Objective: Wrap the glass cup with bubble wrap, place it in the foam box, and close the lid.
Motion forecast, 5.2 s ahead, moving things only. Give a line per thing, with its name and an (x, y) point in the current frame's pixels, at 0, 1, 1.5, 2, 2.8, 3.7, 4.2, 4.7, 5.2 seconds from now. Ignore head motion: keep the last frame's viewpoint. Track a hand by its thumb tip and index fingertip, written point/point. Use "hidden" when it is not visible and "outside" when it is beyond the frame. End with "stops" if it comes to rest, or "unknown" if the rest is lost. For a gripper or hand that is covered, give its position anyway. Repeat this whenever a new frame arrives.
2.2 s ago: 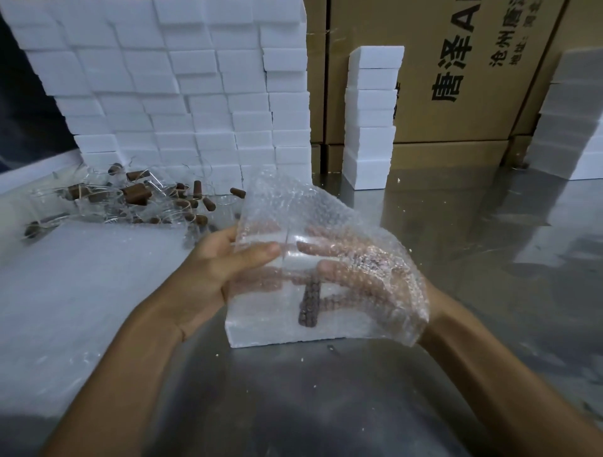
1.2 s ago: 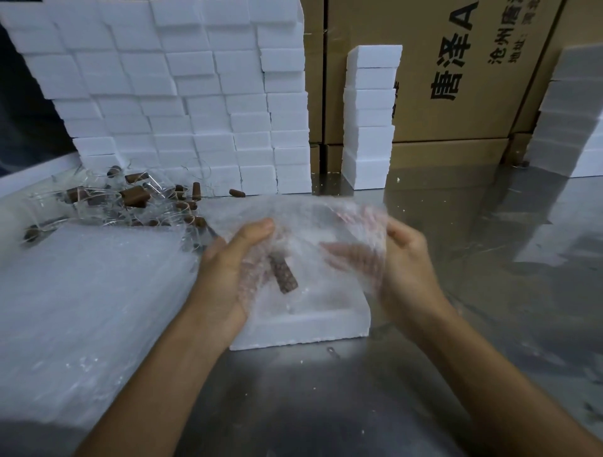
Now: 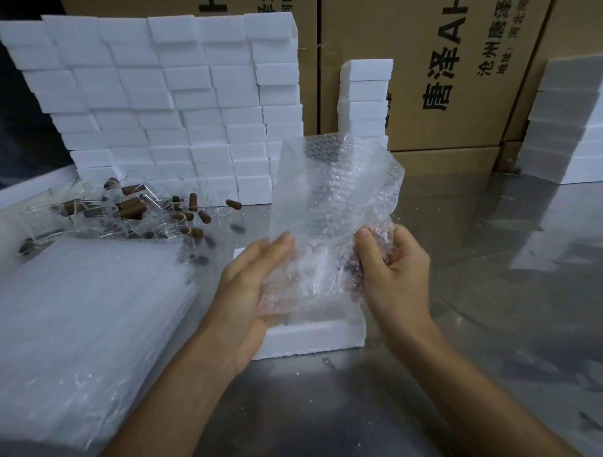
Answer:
glass cup with wooden handle: (316, 266) (304, 271) (285, 271) (294, 269) (320, 265) (318, 278) (290, 253) (301, 279) (295, 288)
bubble wrap bag: (330, 226) (313, 235) (296, 228) (294, 258) (306, 265) (320, 280) (297, 241) (304, 267) (295, 288)
left hand: (301, 240)/(302, 240) (321, 280)/(304, 240) (301, 268)/(285, 238) (314, 276)/(312, 241) (268, 251)/(250, 248) (348, 293)/(335, 321) (318, 264)/(282, 222) (335, 301)/(309, 258) (322, 310)/(312, 256)
right hand: (363, 227)/(364, 247) (344, 234)/(346, 247) (345, 238)/(354, 215) (326, 242)/(329, 278) (348, 233)/(351, 265) (349, 235)/(350, 265) (337, 229)/(325, 231) (319, 263)/(320, 253) (291, 305)/(320, 313)

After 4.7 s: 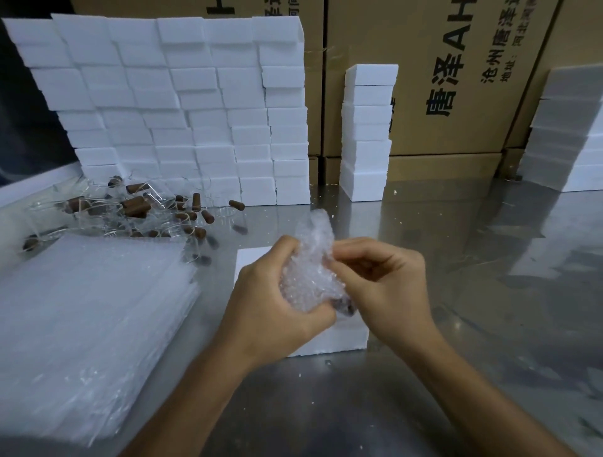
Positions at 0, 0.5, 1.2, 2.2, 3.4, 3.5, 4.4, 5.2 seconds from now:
glass cup with wooden handle: (306, 281) (300, 290) (289, 287) (308, 280) (305, 257) (301, 257) (281, 295) (283, 291)
bubble wrap bag: (309, 269) (300, 290) (289, 285) (309, 274) (305, 257) (301, 257) (278, 295) (281, 291)
left hand: (340, 303)/(314, 261) (327, 312)/(318, 258) (299, 262)/(298, 258) (306, 274)/(311, 249) (298, 286)/(286, 229) (288, 285)/(284, 231) (282, 314)/(280, 277) (294, 299)/(277, 273)
right hand: (324, 265)/(326, 255) (296, 307)/(325, 315) (278, 313)/(296, 253) (315, 287)/(298, 258) (321, 277)/(326, 227) (341, 253)/(336, 233) (304, 295)/(308, 275) (327, 285)/(326, 273)

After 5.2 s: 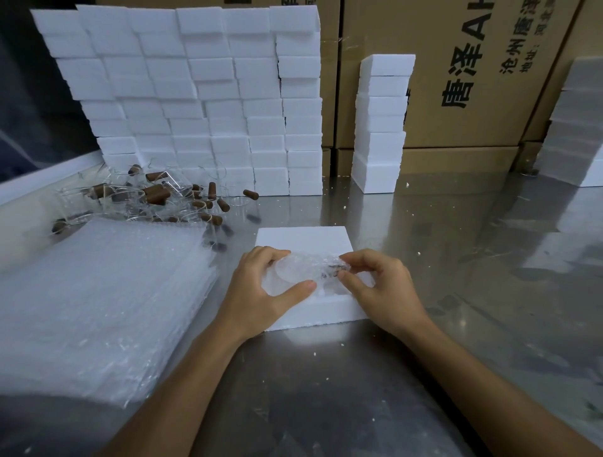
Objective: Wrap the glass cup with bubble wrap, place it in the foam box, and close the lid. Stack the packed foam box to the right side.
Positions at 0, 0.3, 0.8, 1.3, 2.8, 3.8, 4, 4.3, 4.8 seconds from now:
white foam box base: (318, 306) (318, 306) (318, 306) (318, 306) (323, 312) (325, 305) (338, 306) (312, 269) (289, 295)
white foam box lid: (303, 240) (303, 240) (303, 240) (317, 227) (323, 267) (322, 258) (336, 259) (320, 229) (285, 246)
left hand: (310, 283)/(292, 258) (308, 281)/(293, 257) (281, 253)/(267, 233) (258, 223)/(263, 207) (289, 313)/(289, 248) (281, 304)/(286, 237) (293, 303)/(298, 228) (315, 242)/(266, 221) (267, 237)/(263, 245)
right hand: (341, 271)/(339, 260) (341, 272)/(339, 262) (349, 251)/(357, 235) (379, 230)/(382, 215) (346, 307)/(353, 245) (376, 243)/(355, 233) (382, 244)/(359, 254) (367, 229)/(350, 237) (309, 316)/(304, 235)

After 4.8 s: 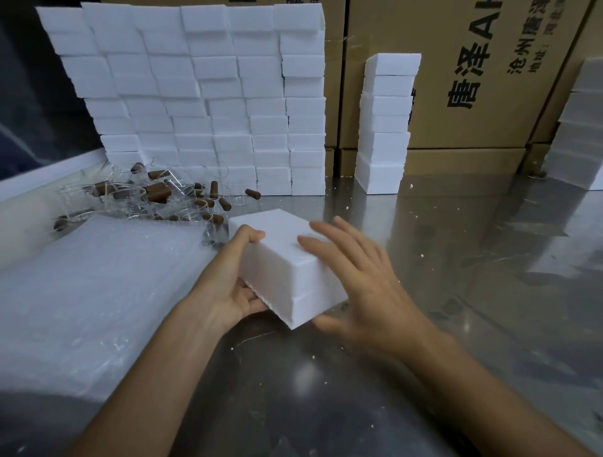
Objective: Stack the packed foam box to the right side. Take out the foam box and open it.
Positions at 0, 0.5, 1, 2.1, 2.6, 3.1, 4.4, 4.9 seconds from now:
white foam box base: (287, 297) (336, 208) hidden hidden (392, 39) stops
white foam box lid: (285, 247) (342, 172) hidden hidden (395, 15) stops
white foam box base: (301, 42) (301, 42) (301, 42) (301, 42) (301, 42) hidden hidden (289, 259)
white foam box lid: (300, 17) (300, 17) (300, 17) (300, 17) (300, 17) hidden hidden (296, 217)
left hand: (267, 237)/(263, 245) (295, 276)/(282, 251) unknown
right hand: (308, 318)/(304, 236) (353, 237)/(372, 171) unknown

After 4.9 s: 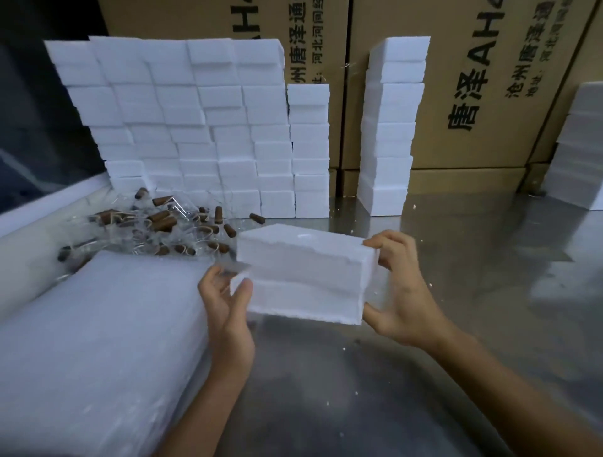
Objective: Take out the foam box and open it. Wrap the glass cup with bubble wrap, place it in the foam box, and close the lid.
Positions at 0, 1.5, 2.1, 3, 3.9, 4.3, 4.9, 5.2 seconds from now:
white foam box base: (300, 298) (313, 348) stops
white foam box lid: (306, 255) (322, 284) (314, 284) (307, 290) stops
glass cup with wooden handle: (219, 202) (219, 202) (219, 202) (219, 202) (220, 195) (222, 189) (269, 211) (312, 262)
left hand: (246, 279)/(230, 261) (282, 283)/(273, 282) (272, 276)/(261, 268) (297, 286)/(295, 284) unknown
right hand: (345, 296)/(363, 242) (377, 276)/(368, 255) (357, 287)/(357, 287) (288, 246)/(298, 243) (217, 208)/(221, 202) (223, 194)/(224, 195) (256, 204)/(267, 225) (323, 247)/(335, 279)

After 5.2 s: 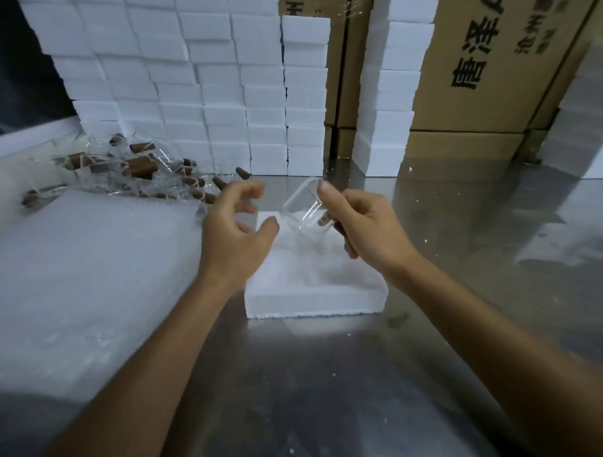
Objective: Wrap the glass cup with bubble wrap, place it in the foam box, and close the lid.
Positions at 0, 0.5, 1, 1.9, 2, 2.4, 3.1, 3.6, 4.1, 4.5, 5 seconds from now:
glass cup with wooden handle: (307, 207) (339, 243) (335, 234) (345, 223) (350, 223) (371, 219) (392, 211) (397, 194) (393, 195) (350, 244) (341, 253)
bubble wrap bag: hidden hidden (100, 261) (75, 252) (78, 241) (202, 204) (205, 217) (271, 207) (304, 231) (287, 211) (297, 212)
left hand: (273, 216)/(265, 186) (340, 272)/(335, 205) (324, 259)/(319, 180) (162, 235)/(155, 231) (165, 219)/(172, 216) (262, 222)/(292, 190) (255, 226)/(266, 218) (292, 254)/(316, 224) (289, 219)/(291, 218) (289, 242)/(301, 210) (293, 259)/(313, 203)
right hand: (321, 184)/(331, 225) (358, 223)/(342, 220) (323, 262)/(336, 200) (334, 253)/(360, 215) (336, 252)/(365, 223) (337, 248)/(375, 234) (390, 203)/(379, 222) (412, 180)/(396, 205) (406, 179)/(394, 220) (353, 207)/(329, 251) (354, 208)/(320, 243)

